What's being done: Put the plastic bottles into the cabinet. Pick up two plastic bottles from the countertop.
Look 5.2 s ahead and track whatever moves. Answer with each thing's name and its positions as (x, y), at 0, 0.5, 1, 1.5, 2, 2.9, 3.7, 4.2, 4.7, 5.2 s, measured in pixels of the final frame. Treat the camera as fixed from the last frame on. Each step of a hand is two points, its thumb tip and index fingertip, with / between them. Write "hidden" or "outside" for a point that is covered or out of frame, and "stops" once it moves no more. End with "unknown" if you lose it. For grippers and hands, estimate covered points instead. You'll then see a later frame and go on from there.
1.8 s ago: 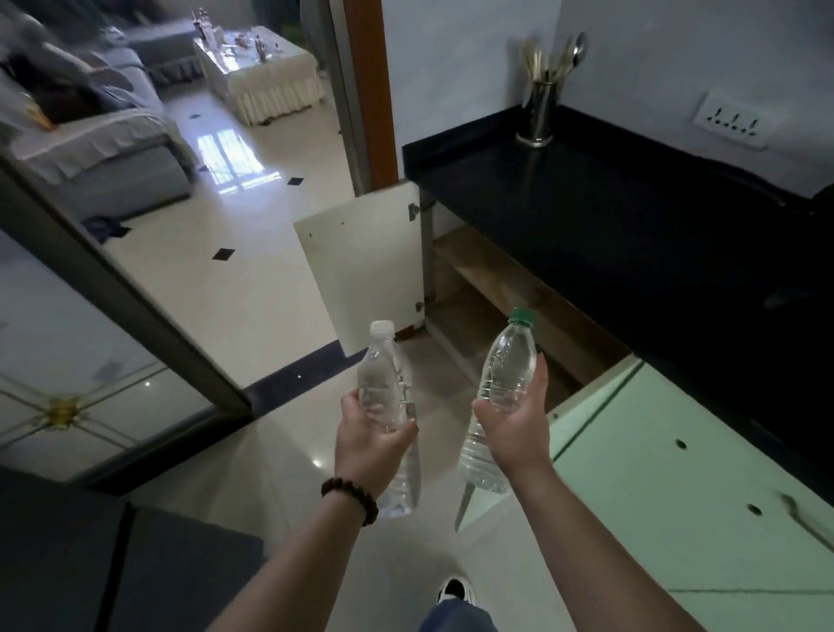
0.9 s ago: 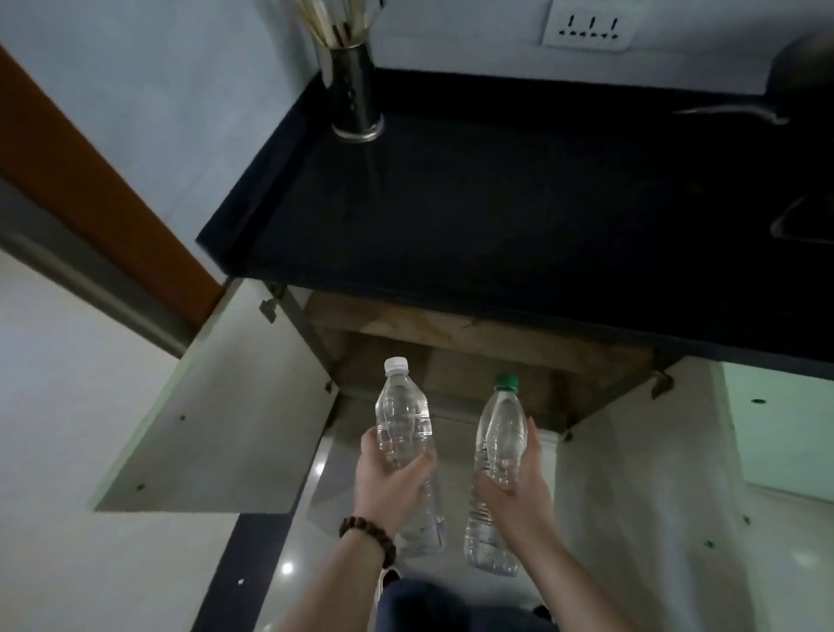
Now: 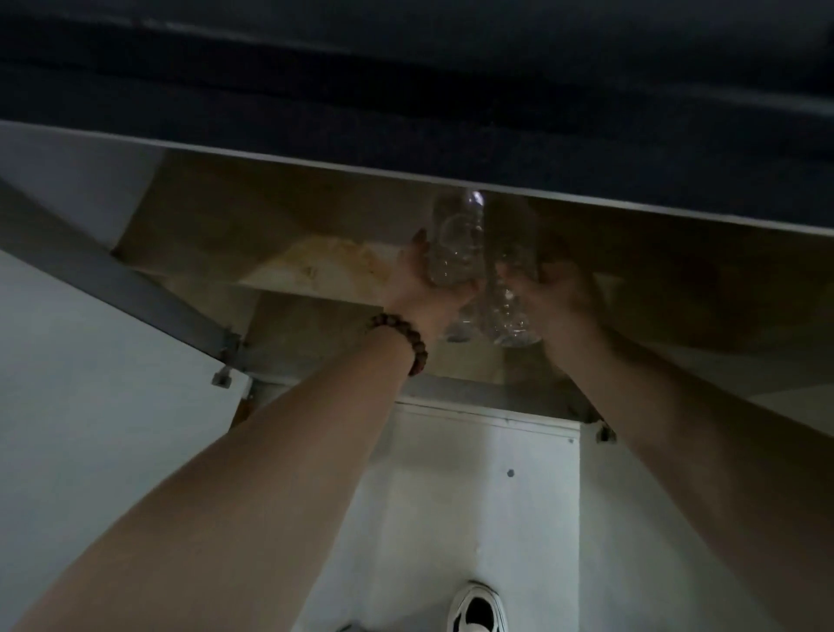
clear bottle with white cap: (456, 258) (456, 264) (466, 272) stops
left hand: (487, 281)/(444, 236) (474, 292)/(409, 250) unknown
right hand: (498, 264)/(514, 250) (527, 273)/(538, 256) unknown

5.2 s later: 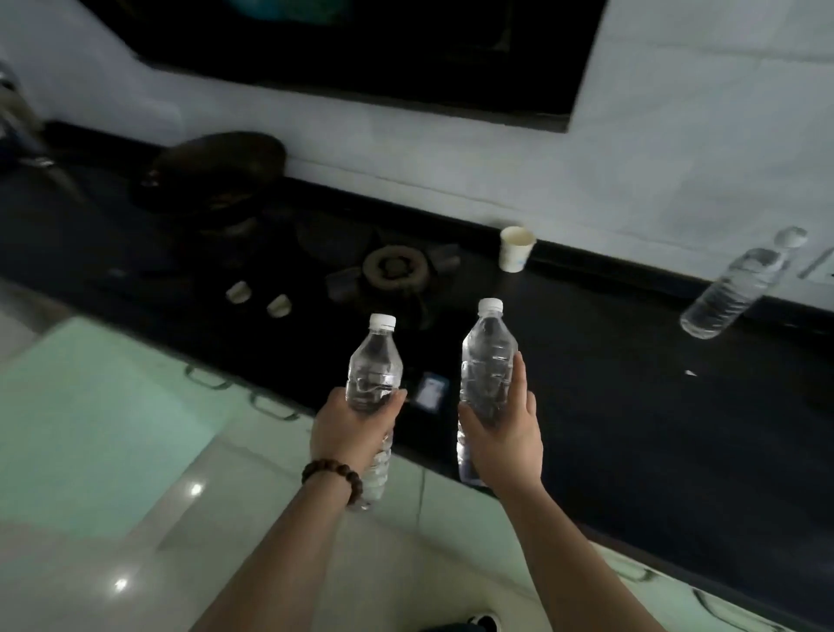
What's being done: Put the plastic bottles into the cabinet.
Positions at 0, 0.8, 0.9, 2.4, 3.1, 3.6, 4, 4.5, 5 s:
clear bottle with white cap: (373, 407) outside outside outside (17, 310) (88, 299) (56, 295) (30, 290) (30, 290)
clear bottle with white cap: (486, 391) outside outside outside (101, 334) (140, 315) (108, 313) stops
left hand: (400, 389)/(377, 403) outside outside outside (24, 320)/(32, 316) (86, 297)/(94, 290) (48, 306)/(54, 295) outside outside
right hand: (463, 400)/(520, 351) outside outside outside (77, 328)/(105, 332) (121, 309)/(147, 306) (82, 318)/(113, 311) outside outside

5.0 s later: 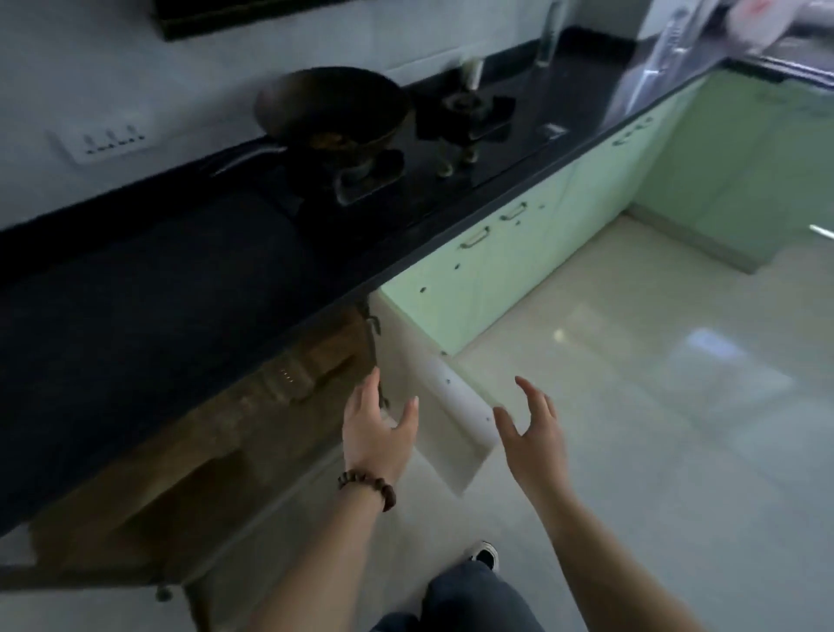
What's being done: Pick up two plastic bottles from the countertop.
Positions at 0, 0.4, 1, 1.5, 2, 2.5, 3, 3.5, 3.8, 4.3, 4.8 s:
ribbed clear bottle with green-marked white cap: (551, 31) (551, 31) (551, 31) (551, 31) (551, 31) (551, 31) (551, 31) (543, 30) (562, 31) (595, 46) (648, 95)
clear bottle with white cap: (672, 36) (672, 36) (672, 36) (672, 36) (672, 36) (672, 36) (661, 33) (624, 55) (621, 54) (612, 51) (620, 79)
left hand: (415, 397)/(374, 363) (606, 343)/(567, 311) (733, 244)/(695, 218) (708, 137)/(678, 123) (667, 86)/(644, 76) (648, 50)/(627, 43) (605, 52)/(584, 43) (561, 26)/(538, 26) (576, 26)/(562, 24) (608, 39)/(596, 37) (653, 87)/(654, 89)
right hand: (498, 408)/(515, 376) (710, 393)/(728, 379) (830, 275)/outside (773, 154)/(780, 148) (718, 91)/(724, 84) (686, 46)/(692, 40) (651, 38)/(664, 26) (625, 62)/(629, 42) (625, 61)/(627, 42) (619, 57)/(615, 44) (639, 88)/(619, 76)

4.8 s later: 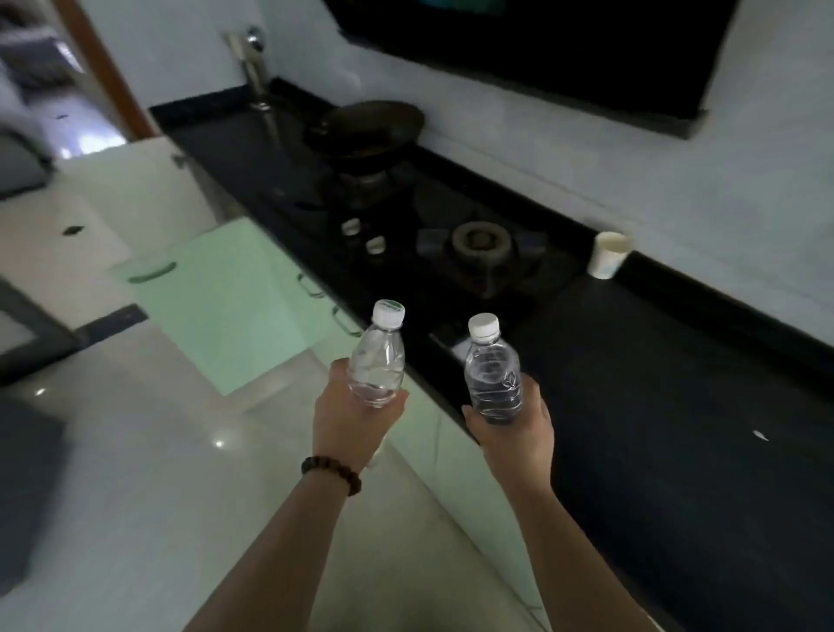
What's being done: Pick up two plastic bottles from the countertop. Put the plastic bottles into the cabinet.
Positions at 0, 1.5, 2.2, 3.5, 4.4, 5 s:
ribbed clear bottle with green-marked white cap: (377, 375) outside (14, 197) (208, 208) (248, 205) (217, 191)
clear bottle with white cap: (494, 381) outside (57, 197) (218, 210) (252, 205) (223, 195)
left hand: (405, 392)/(369, 371) outside (19, 205)/(17, 198) (210, 210)/(218, 210) (245, 209)/(255, 201) (213, 198)/(228, 190)
right hand: (465, 411)/(502, 377) outside (44, 206)/(57, 197) (213, 203)/(230, 209) (243, 199)/(257, 195) (217, 197)/(238, 194)

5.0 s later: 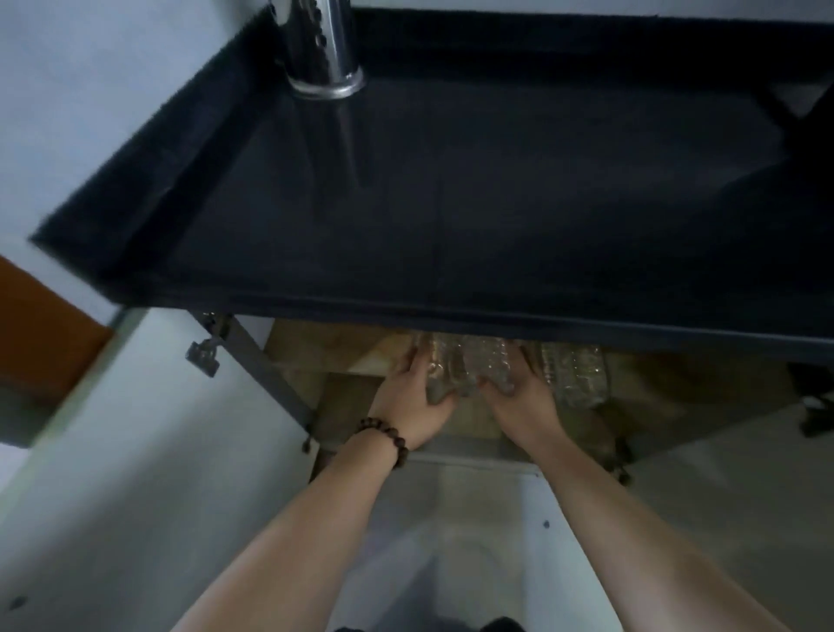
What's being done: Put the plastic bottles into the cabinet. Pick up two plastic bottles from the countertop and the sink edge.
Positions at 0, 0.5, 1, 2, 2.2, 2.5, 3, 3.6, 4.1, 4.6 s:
ribbed clear bottle with green-marked white cap: (439, 362) (444, 346) hidden hidden hidden hidden hidden hidden hidden hidden
clear bottle with white cap: (489, 361) (527, 354) hidden hidden hidden hidden hidden hidden hidden hidden
left hand: (463, 387)/(432, 341) (531, 487)/(472, 371) outside unknown
right hand: (477, 376)/(503, 334) (614, 501)/(654, 403) unknown

